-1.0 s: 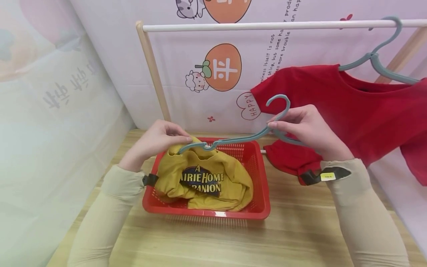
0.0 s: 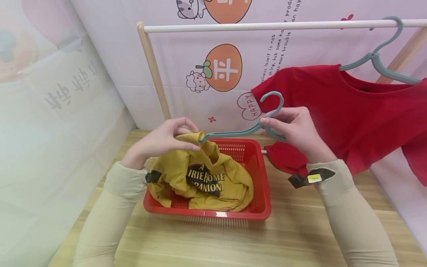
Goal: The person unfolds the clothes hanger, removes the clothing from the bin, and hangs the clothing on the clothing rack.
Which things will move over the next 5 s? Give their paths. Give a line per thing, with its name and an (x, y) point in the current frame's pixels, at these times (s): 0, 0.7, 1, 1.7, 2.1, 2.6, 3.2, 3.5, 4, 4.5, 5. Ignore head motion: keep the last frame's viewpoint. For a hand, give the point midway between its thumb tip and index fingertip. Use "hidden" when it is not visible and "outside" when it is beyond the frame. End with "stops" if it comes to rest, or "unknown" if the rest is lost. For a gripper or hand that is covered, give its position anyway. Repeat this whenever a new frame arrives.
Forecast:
teal plastic clothes hanger: (262, 123) (263, 123) (263, 123) (249, 127) (247, 127) (258, 121) (255, 125) (243, 127) (241, 124) (239, 124) (238, 121)
left hand: (203, 140) (202, 135) (201, 133) (216, 130) (224, 129) (214, 131) (220, 130) (232, 132) (237, 129) (235, 128) (234, 126)
right hand: (266, 118) (268, 118) (269, 117) (255, 121) (254, 121) (263, 116) (260, 118) (249, 121) (247, 118) (247, 118) (248, 114)

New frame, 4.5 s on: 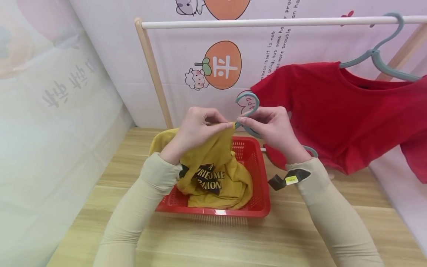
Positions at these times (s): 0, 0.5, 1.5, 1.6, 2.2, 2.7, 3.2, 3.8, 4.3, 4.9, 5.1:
teal plastic clothes hanger: (238, 122) (237, 119) (223, 101) (224, 102) (216, 107) (203, 109) (198, 118) (194, 121) (209, 119) (200, 107) (204, 109)
yellow printed T-shirt: (209, 171) (208, 171) (210, 164) (210, 164) (207, 166) (206, 166) (206, 166) (209, 166) (212, 166) (212, 159) (213, 160)
left hand: (234, 126) (234, 124) (218, 111) (218, 112) (212, 117) (200, 119) (195, 126) (191, 128) (205, 127) (196, 117) (201, 118)
right hand: (246, 116) (248, 112) (239, 140) (238, 144) (246, 146) (259, 145) (274, 138) (282, 132) (262, 125) (258, 120) (255, 120)

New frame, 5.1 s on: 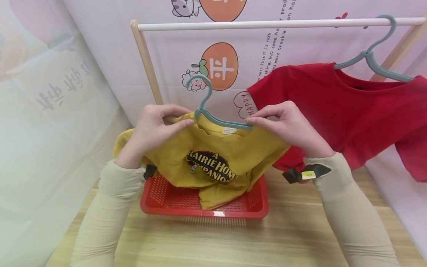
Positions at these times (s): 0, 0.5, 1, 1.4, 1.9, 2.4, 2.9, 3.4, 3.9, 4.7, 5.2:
teal plastic clothes hanger: (201, 111) (199, 106) (213, 108) (205, 99) (236, 79) (256, 70) (247, 76) (238, 83) (237, 87) (228, 83) (224, 72)
yellow printed T-shirt: (210, 162) (210, 160) (212, 159) (211, 155) (221, 147) (225, 139) (220, 147) (220, 152) (221, 154) (220, 154) (222, 147)
left hand: (198, 119) (195, 115) (207, 116) (198, 109) (167, 98) (140, 91) (163, 94) (179, 102) (178, 94) (182, 101) (177, 93)
right hand: (252, 121) (263, 121) (241, 114) (253, 116) (279, 105) (296, 100) (289, 103) (280, 108) (278, 112) (287, 106) (297, 106)

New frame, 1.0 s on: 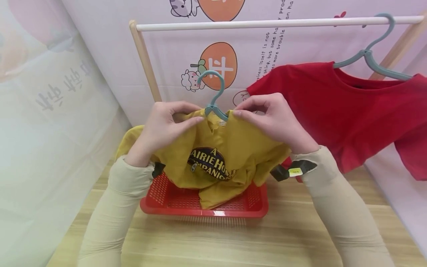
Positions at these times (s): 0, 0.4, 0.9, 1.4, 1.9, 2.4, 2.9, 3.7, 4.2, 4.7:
teal plastic clothes hanger: (212, 108) (204, 99) (235, 78) (254, 70) (245, 76) (236, 83) (235, 86) (227, 83) (222, 72) (233, 60)
yellow printed T-shirt: (211, 159) (210, 155) (220, 147) (224, 139) (219, 146) (219, 152) (220, 154) (219, 154) (221, 147) (230, 143)
left hand: (206, 116) (196, 109) (166, 99) (138, 91) (161, 94) (178, 103) (177, 94) (181, 101) (176, 93) (184, 83)
right hand: (240, 114) (251, 116) (278, 104) (295, 100) (288, 102) (278, 107) (277, 112) (286, 106) (296, 105) (301, 104)

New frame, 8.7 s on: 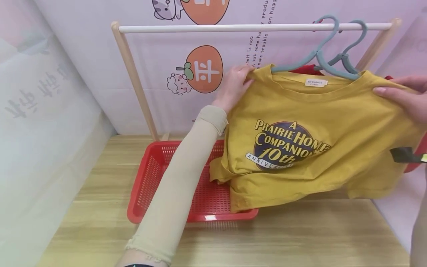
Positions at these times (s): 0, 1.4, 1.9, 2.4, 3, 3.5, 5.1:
yellow printed T-shirt: hidden (291, 135) (291, 135) (291, 136) (293, 136) (301, 139) (308, 131)

